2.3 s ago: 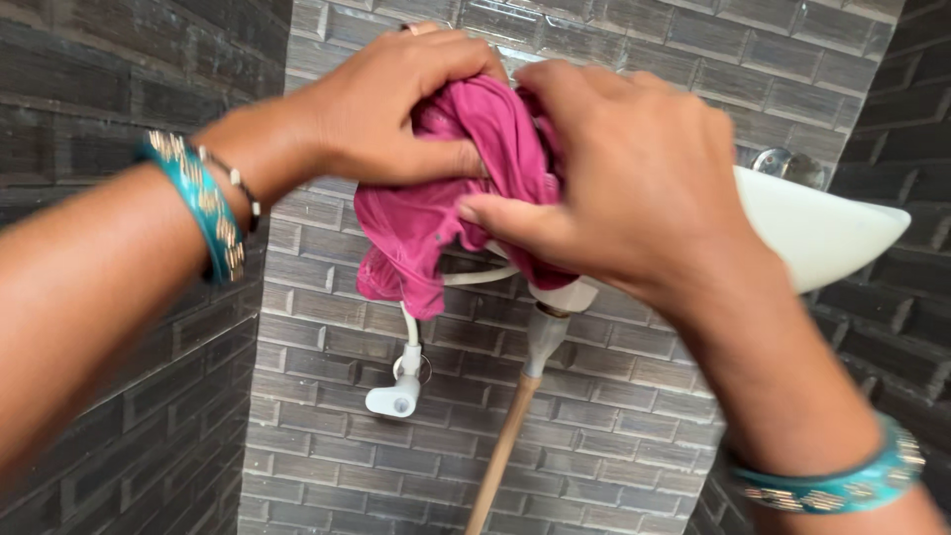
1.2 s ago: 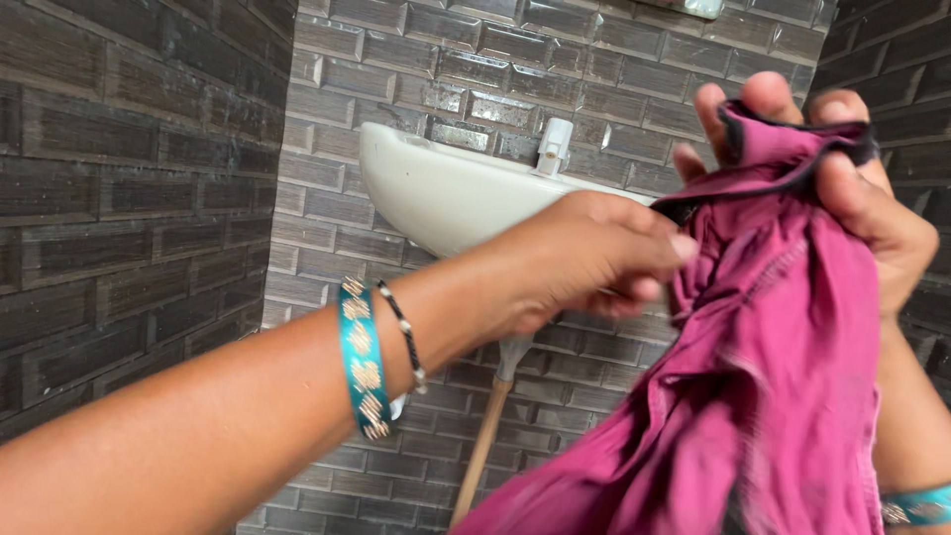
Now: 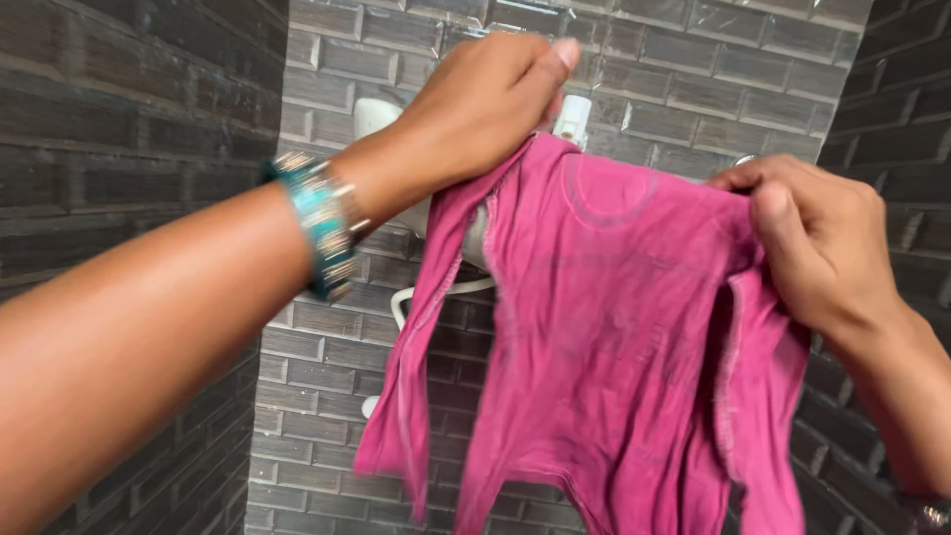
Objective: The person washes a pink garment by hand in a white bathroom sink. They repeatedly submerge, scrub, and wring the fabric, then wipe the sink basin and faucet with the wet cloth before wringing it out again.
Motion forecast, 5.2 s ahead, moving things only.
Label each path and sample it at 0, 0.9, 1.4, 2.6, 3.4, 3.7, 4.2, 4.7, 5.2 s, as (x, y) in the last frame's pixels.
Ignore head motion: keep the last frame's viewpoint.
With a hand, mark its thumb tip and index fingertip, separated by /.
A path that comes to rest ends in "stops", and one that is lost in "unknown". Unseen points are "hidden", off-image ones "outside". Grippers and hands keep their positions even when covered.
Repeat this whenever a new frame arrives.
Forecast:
pink long-sleeved shirt: (609, 312) (444, 309) (695, 360) (391, 302) (534, 327) (709, 366) (730, 385) (608, 366) (414, 341)
left hand: (573, 93)/(536, 101) (479, 176)/(454, 81) (753, 264)/(780, 133) (383, 207)/(433, 28) (514, 260)/(531, 74) (738, 252)/(771, 126) (790, 258)/(875, 142) (697, 289)/(747, 185) (437, 291)/(429, 153)
right hand: (735, 185)/(721, 173) (428, 196)/(493, 96) (708, 253)/(779, 139) (360, 197)/(456, 38) (516, 281)/(567, 98) (693, 299)/(794, 146) (752, 250)/(862, 151) (633, 308)/(771, 169) (420, 270)/(461, 115)

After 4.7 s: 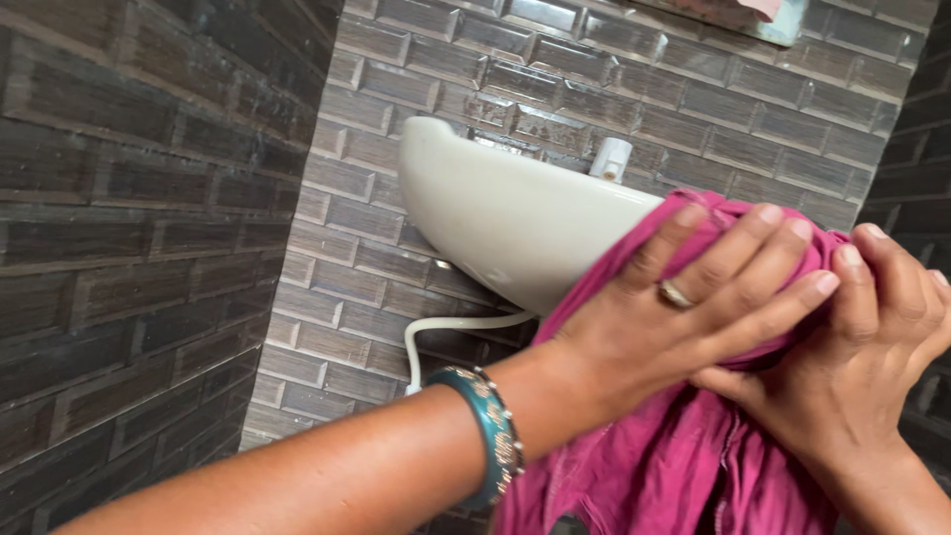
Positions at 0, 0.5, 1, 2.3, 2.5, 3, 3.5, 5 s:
pink long-sleeved shirt: (669, 409) (500, 356) (391, 364) (583, 395) (540, 362) (438, 341) (603, 380) (619, 377)
left hand: (763, 351)/(828, 270) (514, 316)/(552, 199) (416, 262)/(388, 134) (552, 359)/(580, 231) (520, 315)/(527, 173) (445, 260)/(455, 97) (562, 295)/(588, 159) (581, 316)/(692, 192)
right hand: (689, 360)/(844, 258) (509, 295)/(586, 174) (399, 196)/(405, 123) (562, 350)/(625, 211) (525, 317)/(589, 184) (437, 239)/(478, 148) (567, 314)/(649, 220) (604, 316)/(755, 205)

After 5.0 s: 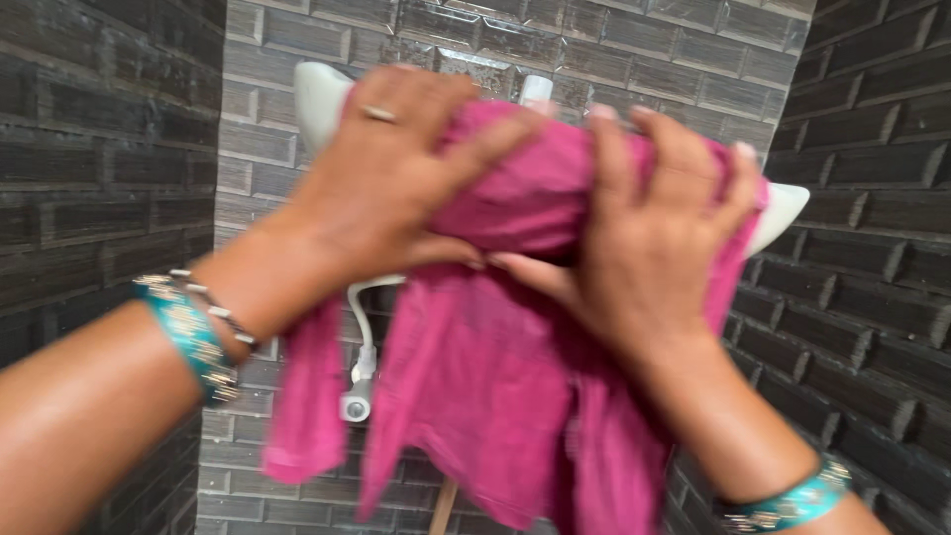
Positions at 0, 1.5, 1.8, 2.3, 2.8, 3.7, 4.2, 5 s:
pink long-sleeved shirt: (513, 312) (614, 335) (516, 402) (452, 353) (360, 346) (331, 336) (344, 342) (585, 374)
left hand: (476, 261)/(540, 113) (619, 297)/(664, 208) (481, 353)/(481, 282) (418, 352)/(343, 264) (324, 251)/(286, 174) (266, 144)/(296, 127) (314, 176)/(314, 145) (655, 222)/(617, 183)
right hand: (499, 257)/(609, 119) (635, 305)/(768, 231) (500, 312)/(579, 246) (411, 240)/(452, 158) (276, 124)/(309, 110) (296, 149)/(314, 135) (330, 238)/(391, 179) (640, 226)/(658, 203)

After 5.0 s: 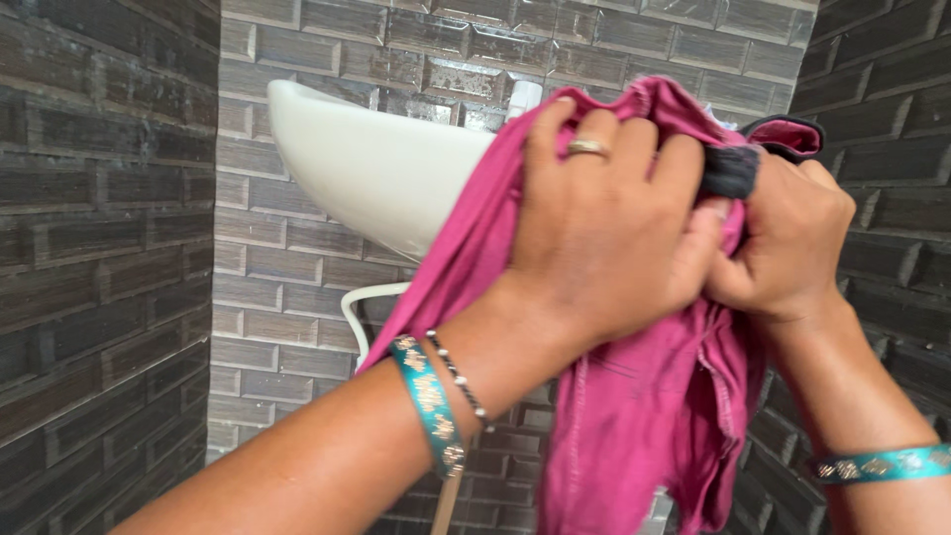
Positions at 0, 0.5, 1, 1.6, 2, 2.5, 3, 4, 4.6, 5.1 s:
pink long-sleeved shirt: (639, 364) (695, 333) (644, 328) (429, 285) (472, 290) (597, 282) (505, 257) (688, 326) (775, 361) (748, 399)
left hand: (713, 206)/(672, 168) (776, 205)/(726, 184) (664, 232)/(640, 170) (440, 95)/(428, 76) (469, 137)/(419, 95) (616, 214)/(581, 112) (497, 205)/(407, 73) (715, 243)/(703, 138) (847, 169)/(846, 123) (811, 221)/(805, 190)
right hand: (691, 213)/(709, 188) (772, 188)/(760, 205) (690, 191)/(722, 186) (438, 117)/(496, 112) (466, 164)/(509, 129) (647, 203)/(709, 179) (538, 173)/(627, 103) (748, 204)/(774, 178) (868, 141)/(832, 130) unknown

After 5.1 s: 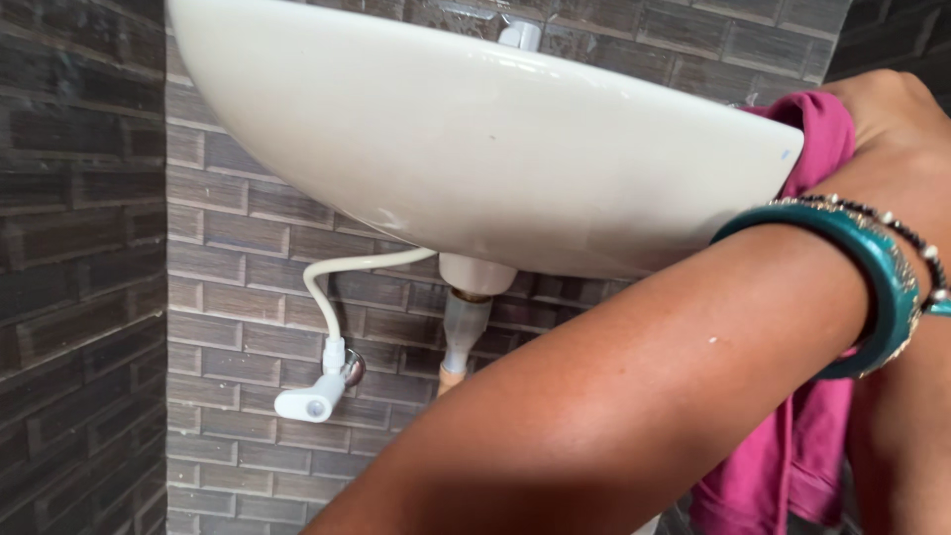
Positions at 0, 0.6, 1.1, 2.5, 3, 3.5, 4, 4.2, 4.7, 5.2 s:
pink long-sleeved shirt: (780, 424) (741, 444) (621, 373) (644, 378) (651, 400) (562, 382) (473, 325) (494, 311) (494, 298) (467, 330)
left hand: (879, 211)/(874, 173) (861, 246)/(861, 230) (735, 278)/(762, 263) (748, 308)/(772, 284) (752, 328)/(783, 297) (616, 306)/(668, 294) (410, 276)/(455, 248) (431, 293)/(434, 248) (420, 292)/(402, 210) (403, 266)/(340, 98)

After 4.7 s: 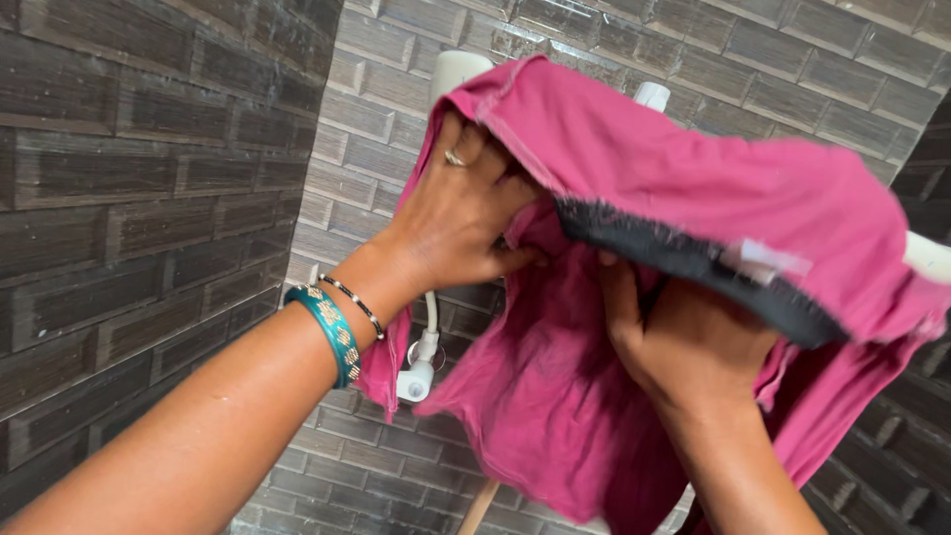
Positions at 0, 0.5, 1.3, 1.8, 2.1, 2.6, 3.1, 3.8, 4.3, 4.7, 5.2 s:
pink long-sleeved shirt: (609, 275) (597, 297) (685, 361) (620, 415) (574, 474) outside outside outside outside (439, 518) (454, 499)
left hand: (535, 261)/(540, 192) (539, 239)/(535, 98) (640, 295)/(612, 259) (564, 383)/(538, 322) (510, 468)/(524, 399) outside outside outside (435, 468)/(439, 437) (455, 434)/(460, 403) (476, 405)/(458, 387)
right hand: (613, 256)/(643, 241) (643, 222)/(720, 177) (741, 294)/(731, 311) (673, 384)/(668, 393) (621, 477)/(639, 461) outside outside outside outside (449, 505)/(449, 513) (455, 468)/(479, 473)

